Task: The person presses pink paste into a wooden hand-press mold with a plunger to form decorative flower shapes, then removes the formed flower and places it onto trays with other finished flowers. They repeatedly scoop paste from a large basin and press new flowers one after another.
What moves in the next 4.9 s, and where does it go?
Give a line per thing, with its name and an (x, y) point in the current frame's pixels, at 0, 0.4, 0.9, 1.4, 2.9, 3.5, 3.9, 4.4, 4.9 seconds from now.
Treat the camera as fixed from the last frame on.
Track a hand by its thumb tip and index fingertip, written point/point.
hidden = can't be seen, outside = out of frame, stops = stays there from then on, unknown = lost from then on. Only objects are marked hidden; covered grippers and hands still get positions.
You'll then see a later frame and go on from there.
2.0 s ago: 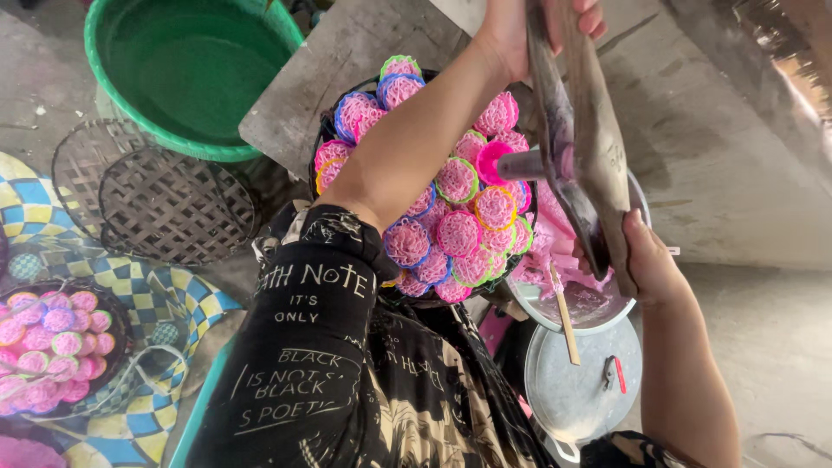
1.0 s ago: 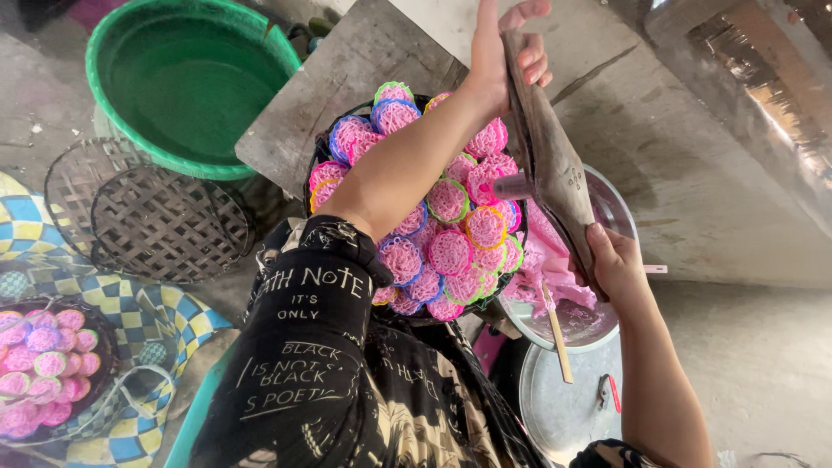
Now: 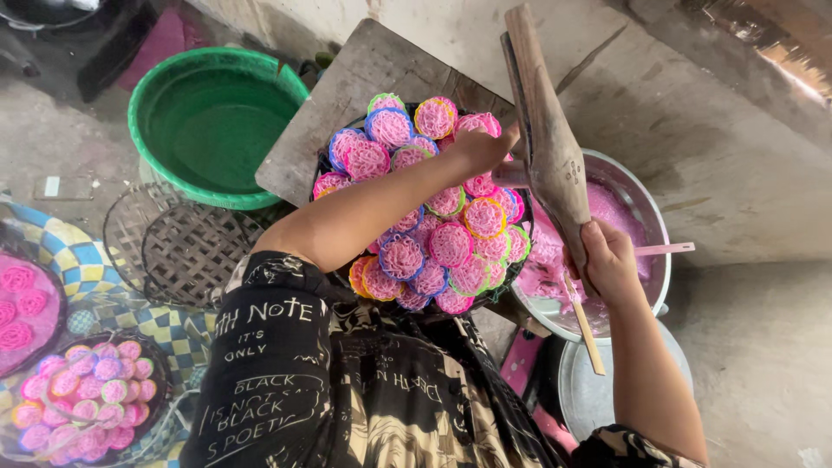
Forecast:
wooden hand press with metal tube and plunger: (551, 159) (542, 154) (589, 166) (588, 197) (347, 227) (344, 189) (356, 201) (337, 209) (288, 260)
wooden-handled spatula: (581, 319) (581, 319) (581, 319) (581, 319) hidden (623, 305) (559, 275) (560, 310) (656, 315)
left hand: (522, 141)/(516, 134) (501, 143)/(514, 116) (498, 147)/(482, 132) (548, 226)/(545, 206) (296, 260)/(289, 221) (269, 208)/(272, 170) (293, 231)/(293, 194) (267, 240)/(271, 200) (197, 282)/(202, 238)
right hand: (588, 223)/(570, 241) (570, 213)/(554, 234) (607, 232)/(578, 246) (610, 225)/(639, 175) (552, 283)/(568, 275) (599, 299)/(591, 289) (553, 275)/(549, 272) (558, 313)/(545, 300) (675, 331)/(677, 320)

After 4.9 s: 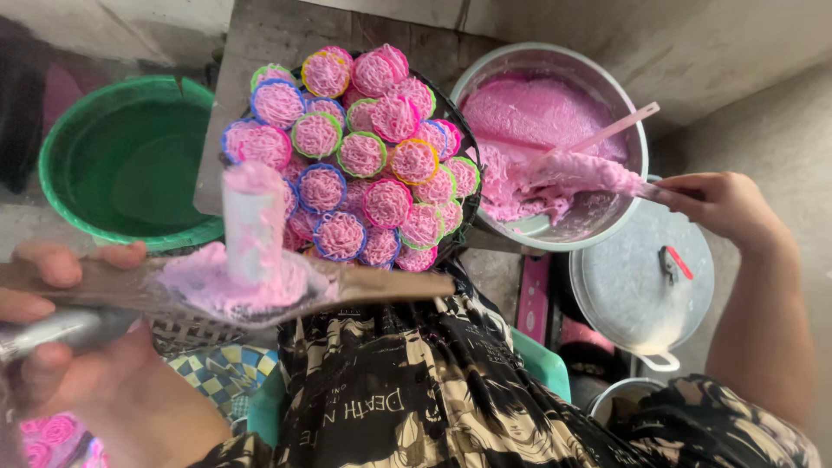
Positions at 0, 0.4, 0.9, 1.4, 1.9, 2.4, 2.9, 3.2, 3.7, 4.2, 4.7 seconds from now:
wooden hand press with metal tube and plunger: (175, 286) (275, 243) (261, 251) (240, 219) (224, 226) (211, 224) (226, 212) (208, 211) (153, 218) (150, 209) (143, 232)
wooden-handled spatula: (643, 190) (604, 86) (419, 115) (384, 181) (369, 128) (348, 157) (331, 130) (316, 149) (315, 154) (306, 204) (307, 215)
left hand: (55, 353)/(47, 302) (279, 257)/(254, 201) (263, 249)/(240, 213) (223, 213)/(201, 184) (220, 225)/(189, 200) (191, 213)/(166, 193) (210, 217)/(184, 195) (189, 212)/(166, 190) (151, 203)/(106, 184) (135, 201)/(103, 185) (151, 224)/(127, 201)
right hand: (666, 199)/(665, 186) (624, 120)/(612, 76) (421, 157)/(389, 116) (269, 232)/(217, 231) (323, 194)/(307, 154) (273, 208)/(245, 199) (249, 211)/(238, 203) (270, 203)/(245, 201) (317, 184)/(305, 163) (297, 239)/(286, 215) (312, 246)/(301, 226)

